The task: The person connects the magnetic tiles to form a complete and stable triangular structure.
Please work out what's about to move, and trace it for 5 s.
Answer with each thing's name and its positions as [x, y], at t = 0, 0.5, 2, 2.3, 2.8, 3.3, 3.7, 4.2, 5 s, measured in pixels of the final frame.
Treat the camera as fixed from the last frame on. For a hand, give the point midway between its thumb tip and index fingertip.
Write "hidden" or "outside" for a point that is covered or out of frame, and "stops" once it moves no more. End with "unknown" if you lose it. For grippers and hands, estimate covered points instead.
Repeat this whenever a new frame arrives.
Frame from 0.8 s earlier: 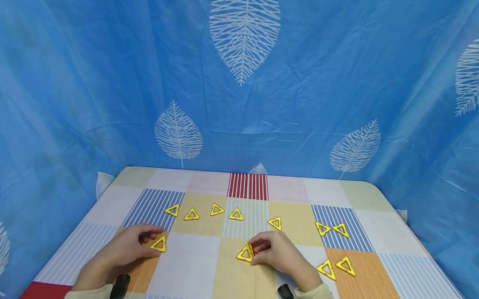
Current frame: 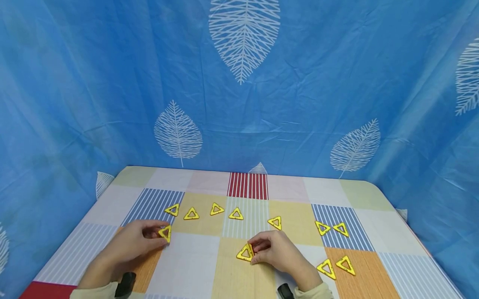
yellow and red triangular magnetic tile: [165, 233] [175, 236] [242, 247] [242, 245] [242, 245] [241, 246] [240, 247] [240, 249] [241, 254]
left hand: [169, 235] [180, 240] [244, 248] [245, 250] [245, 250] [245, 250] [243, 251] [244, 254] [244, 255]
right hand: [250, 255] [250, 255] [249, 254] [249, 254] [248, 252] [248, 253] [249, 249] [256, 237] [278, 221]

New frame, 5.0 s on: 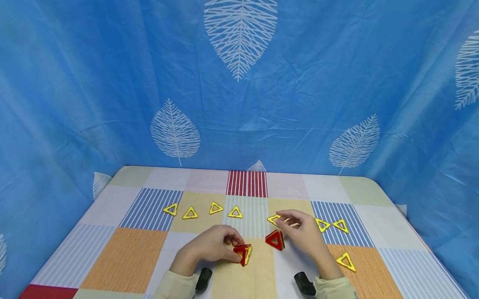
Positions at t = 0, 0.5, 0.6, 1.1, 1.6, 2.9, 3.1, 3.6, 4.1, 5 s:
yellow and red triangular magnetic tile: [247, 255] [247, 255] [248, 255] [248, 255] [248, 255] [248, 255] [248, 255] [247, 249] [245, 249] [245, 242]
yellow and red triangular magnetic tile: [240, 253] [241, 253] [241, 253] [241, 254] [241, 253] [241, 253] [241, 253] [241, 247] [242, 246] [244, 240]
yellow and red triangular magnetic tile: [275, 220] [275, 220] [275, 220] [275, 220] [275, 221] [267, 228] [262, 237] [256, 248] [249, 247] [250, 240]
left hand: [244, 255] [244, 254] [244, 254] [244, 254] [244, 254] [244, 254] [244, 254] [244, 250] [245, 249] [245, 244]
right hand: [278, 219] [282, 219] [282, 218] [281, 217] [280, 221] [269, 229] [265, 238] [259, 251] [250, 250] [248, 243]

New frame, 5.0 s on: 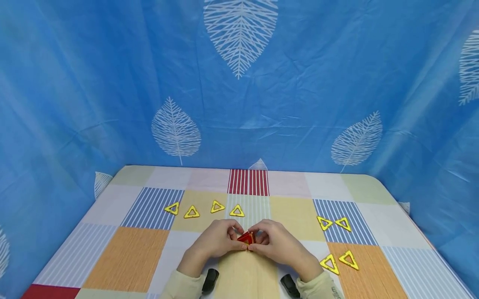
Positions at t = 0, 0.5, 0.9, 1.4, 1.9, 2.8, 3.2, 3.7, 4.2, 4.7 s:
yellow and red triangular magnetic tile: [247, 240] [260, 229] stops
yellow and red triangular magnetic tile: [247, 237] [260, 227] stops
yellow and red triangular magnetic tile: [245, 238] [259, 228] stops
yellow and red triangular magnetic tile: [251, 238] [264, 227] stops
yellow and red triangular magnetic tile: [237, 212] [237, 212] [237, 212] [237, 212] [237, 212] [239, 215] [240, 229] [250, 249] [253, 260] [253, 262]
left hand: [247, 243] [245, 243] [245, 242] [245, 241] [241, 219] [240, 217] [242, 232] [253, 253] [256, 264] [255, 263]
right hand: [249, 241] [262, 226] stops

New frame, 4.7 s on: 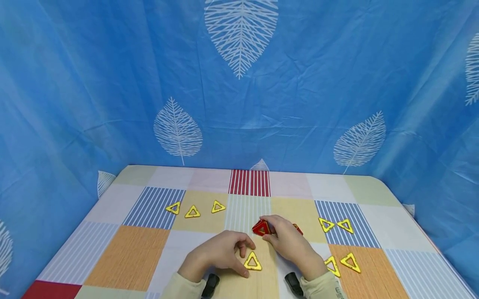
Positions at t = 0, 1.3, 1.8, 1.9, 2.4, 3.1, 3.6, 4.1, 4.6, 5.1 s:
yellow and red triangular magnetic tile: [326, 225] [326, 225] [326, 225] [326, 225] [326, 225] [326, 226] [325, 225] [321, 219] [309, 217] [293, 225]
right hand: [263, 228] [293, 214] [314, 218] [317, 219] [327, 225] [332, 229] [331, 228] [325, 220] [313, 219] [296, 227]

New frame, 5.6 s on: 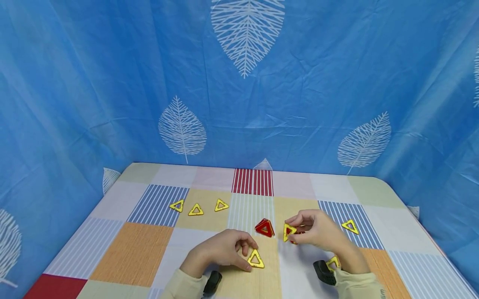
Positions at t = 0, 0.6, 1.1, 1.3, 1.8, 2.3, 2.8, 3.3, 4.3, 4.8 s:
yellow and red triangular magnetic tile: [289, 232] [281, 238] [274, 244] [272, 245] [268, 248] [266, 251] [263, 253] stops
right hand: [292, 235] [286, 241] [276, 244] [273, 246] [268, 248] [266, 252] [264, 254] stops

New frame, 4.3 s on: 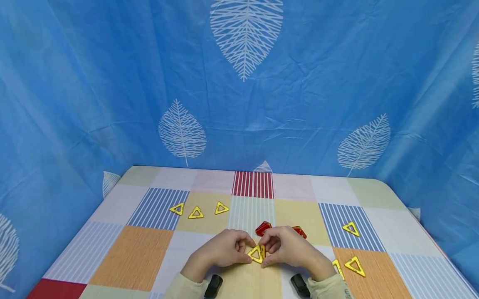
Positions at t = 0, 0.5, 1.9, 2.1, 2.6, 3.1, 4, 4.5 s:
yellow and red triangular magnetic tile: [177, 209] [177, 209] [177, 209] [177, 209] [178, 208] [176, 203] [186, 208] [216, 212]
left hand: [255, 257] [255, 256] [178, 209] [176, 209] [176, 210] [176, 204] [189, 205] [219, 213]

